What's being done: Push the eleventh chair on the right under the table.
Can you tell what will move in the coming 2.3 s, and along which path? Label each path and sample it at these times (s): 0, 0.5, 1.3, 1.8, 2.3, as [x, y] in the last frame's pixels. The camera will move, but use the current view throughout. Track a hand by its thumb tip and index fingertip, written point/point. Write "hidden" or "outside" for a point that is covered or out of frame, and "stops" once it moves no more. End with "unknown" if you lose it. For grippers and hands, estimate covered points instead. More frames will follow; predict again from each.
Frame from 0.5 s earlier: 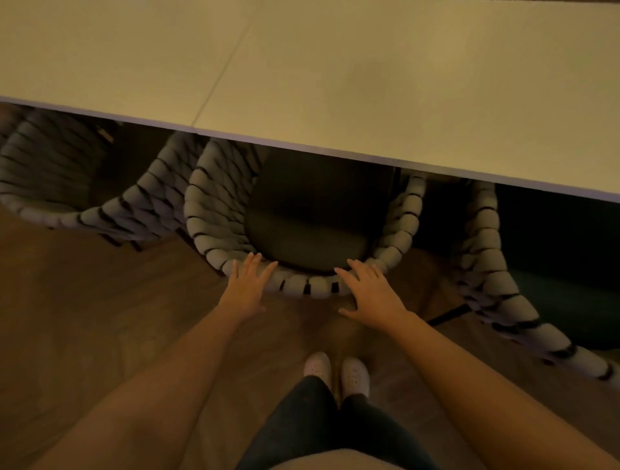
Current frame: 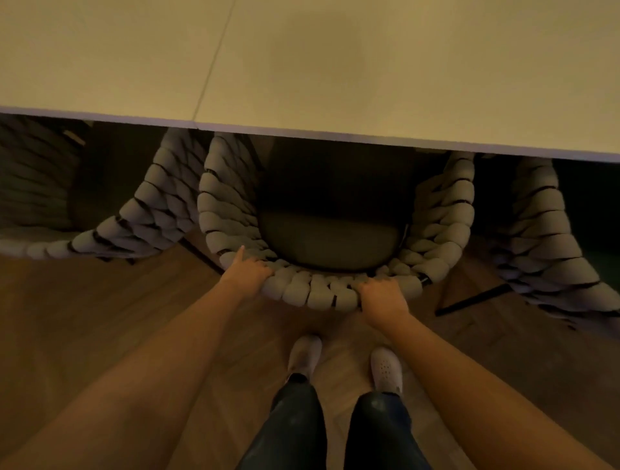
grey woven chair with dark seat: [332, 223] [330, 233] [345, 243] [350, 225] [348, 224]
left hand: [264, 281]/[275, 267] [272, 302]/[281, 293] [287, 315]/[296, 305] [293, 285]/[302, 279] [294, 287]/[303, 279]
right hand: [363, 298]/[357, 286] [373, 311]/[370, 308] [389, 322]/[387, 324] [394, 294]/[391, 294] [393, 297]/[392, 294]

